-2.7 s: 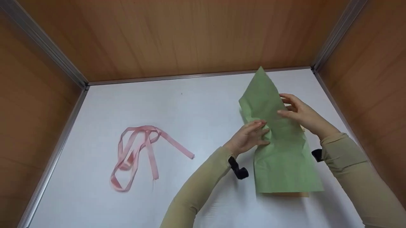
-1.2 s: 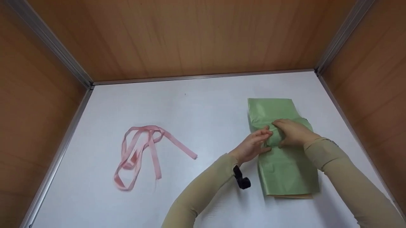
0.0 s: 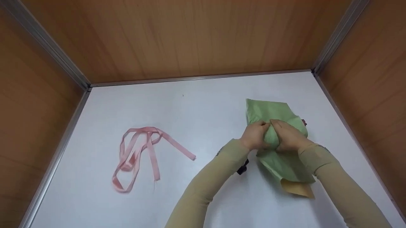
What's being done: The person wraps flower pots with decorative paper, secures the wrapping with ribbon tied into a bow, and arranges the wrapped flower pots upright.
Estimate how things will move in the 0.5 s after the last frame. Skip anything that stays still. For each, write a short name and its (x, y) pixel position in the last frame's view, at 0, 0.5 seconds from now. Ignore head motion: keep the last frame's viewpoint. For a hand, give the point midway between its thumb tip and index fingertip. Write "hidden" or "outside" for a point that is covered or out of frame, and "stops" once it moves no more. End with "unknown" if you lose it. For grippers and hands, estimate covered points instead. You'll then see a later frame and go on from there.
right hand: (272, 135) (278, 120)

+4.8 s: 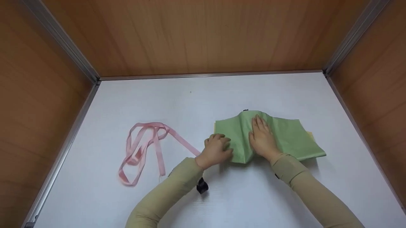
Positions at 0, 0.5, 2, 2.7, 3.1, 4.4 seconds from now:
green and tan wrapping paper: (262, 138) (263, 138) (264, 138) (269, 137) (271, 136) (276, 134)
left hand: (228, 145) (212, 133) (220, 144) (235, 138) (241, 130) (252, 127)

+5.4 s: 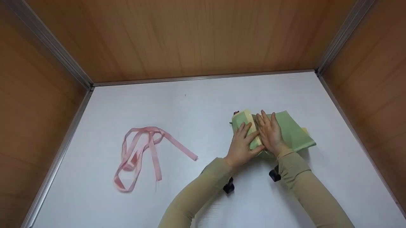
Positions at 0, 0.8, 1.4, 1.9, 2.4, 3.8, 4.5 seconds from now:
right hand: (264, 112) (267, 120) (265, 124) (268, 131) (300, 133) (298, 133) (294, 135)

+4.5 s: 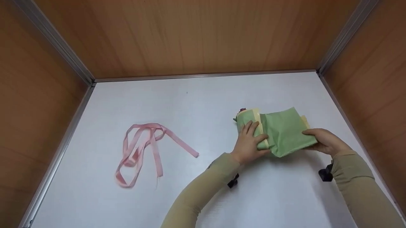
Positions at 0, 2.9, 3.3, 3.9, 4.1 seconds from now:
green and tan wrapping paper: (271, 132) (257, 127) (259, 129) (252, 134) (253, 134)
left hand: (266, 144) (262, 142) (260, 133) (235, 117) (238, 116)

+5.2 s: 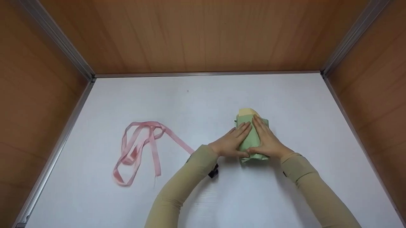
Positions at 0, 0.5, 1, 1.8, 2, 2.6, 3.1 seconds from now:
green and tan wrapping paper: (252, 136) (254, 135) (251, 134) (251, 135) (251, 135) (242, 146) (239, 151)
left hand: (247, 141) (251, 141) (248, 141) (248, 135) (247, 136) (240, 147) (225, 150)
right hand: (246, 134) (252, 139) (246, 139) (247, 140) (246, 140) (238, 153) (237, 158)

